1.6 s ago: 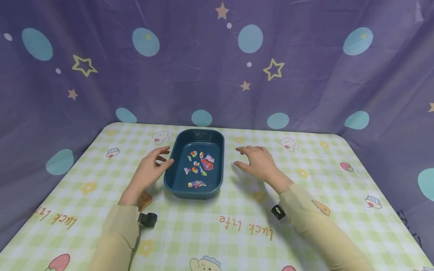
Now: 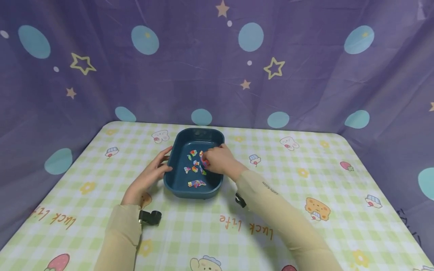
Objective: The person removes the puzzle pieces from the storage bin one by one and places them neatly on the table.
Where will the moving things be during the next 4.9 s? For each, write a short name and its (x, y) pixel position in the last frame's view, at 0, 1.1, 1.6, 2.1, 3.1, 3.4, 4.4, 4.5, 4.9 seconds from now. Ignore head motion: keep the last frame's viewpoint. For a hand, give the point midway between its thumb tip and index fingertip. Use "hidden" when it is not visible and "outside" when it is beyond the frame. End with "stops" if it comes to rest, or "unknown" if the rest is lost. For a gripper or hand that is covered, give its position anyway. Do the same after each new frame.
red puzzle piece: (205, 163) (201, 162) (203, 158) (213, 151) (239, 148) (242, 150) (243, 155) stops
right hand: (200, 164) (200, 169) (199, 162) (208, 153) (235, 149) (238, 152) (239, 157) stops

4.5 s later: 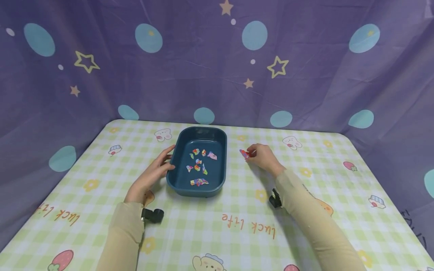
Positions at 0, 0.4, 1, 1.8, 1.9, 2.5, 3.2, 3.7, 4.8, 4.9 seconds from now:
long purple and yellow puzzle piece: (199, 182) (199, 182) (199, 182) (199, 182) (199, 182) (199, 182) (197, 183) (195, 181) (206, 158) (209, 155)
right hand: (242, 156) (241, 154) (228, 154) (201, 164) (198, 166) (192, 180) (192, 182) (192, 181) (203, 159) (206, 156)

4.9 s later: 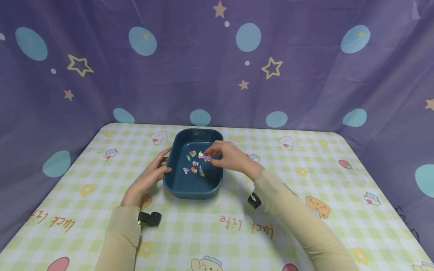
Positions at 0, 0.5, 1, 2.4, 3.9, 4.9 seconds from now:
long purple and yellow puzzle piece: (205, 157) (226, 147) (238, 147) (253, 152) stops
right hand: (202, 158) (223, 148) (233, 148) (248, 154) (210, 147) (196, 167)

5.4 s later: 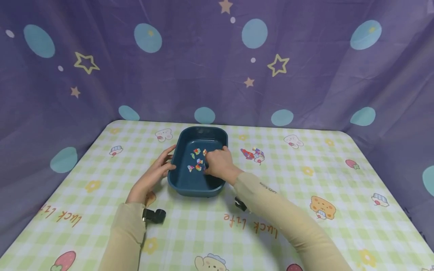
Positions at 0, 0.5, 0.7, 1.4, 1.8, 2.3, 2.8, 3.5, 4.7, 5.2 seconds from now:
narrow blue and green puzzle piece: (205, 169) (206, 167) (206, 166) (206, 166) (206, 167) (204, 166) (204, 160) (221, 148) (259, 148) (267, 154)
right hand: (202, 171) (204, 169) (206, 170) (206, 171) (206, 170) (202, 169) (203, 162) (219, 150) (256, 149) (263, 154)

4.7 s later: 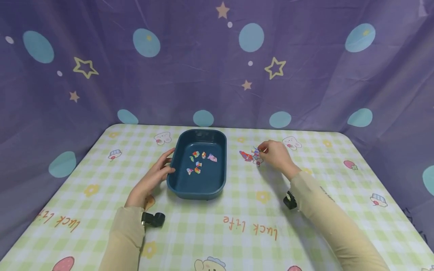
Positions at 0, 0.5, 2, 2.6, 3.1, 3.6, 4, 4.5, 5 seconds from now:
narrow blue and green puzzle piece: (258, 150) (265, 156) hidden (266, 156) stops
right hand: (255, 151) (261, 156) (242, 150) (214, 153) (199, 159) (192, 166) (191, 170) (190, 169) (191, 166)

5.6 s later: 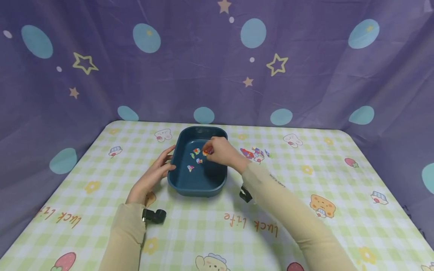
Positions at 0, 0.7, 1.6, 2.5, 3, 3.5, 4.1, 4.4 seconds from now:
small orange multicolored puzzle piece: (206, 153) (224, 147) (257, 148) (275, 151) stops
right hand: (200, 154) (219, 147) (251, 147) (268, 152) (271, 154) (269, 147) (231, 142) (213, 142)

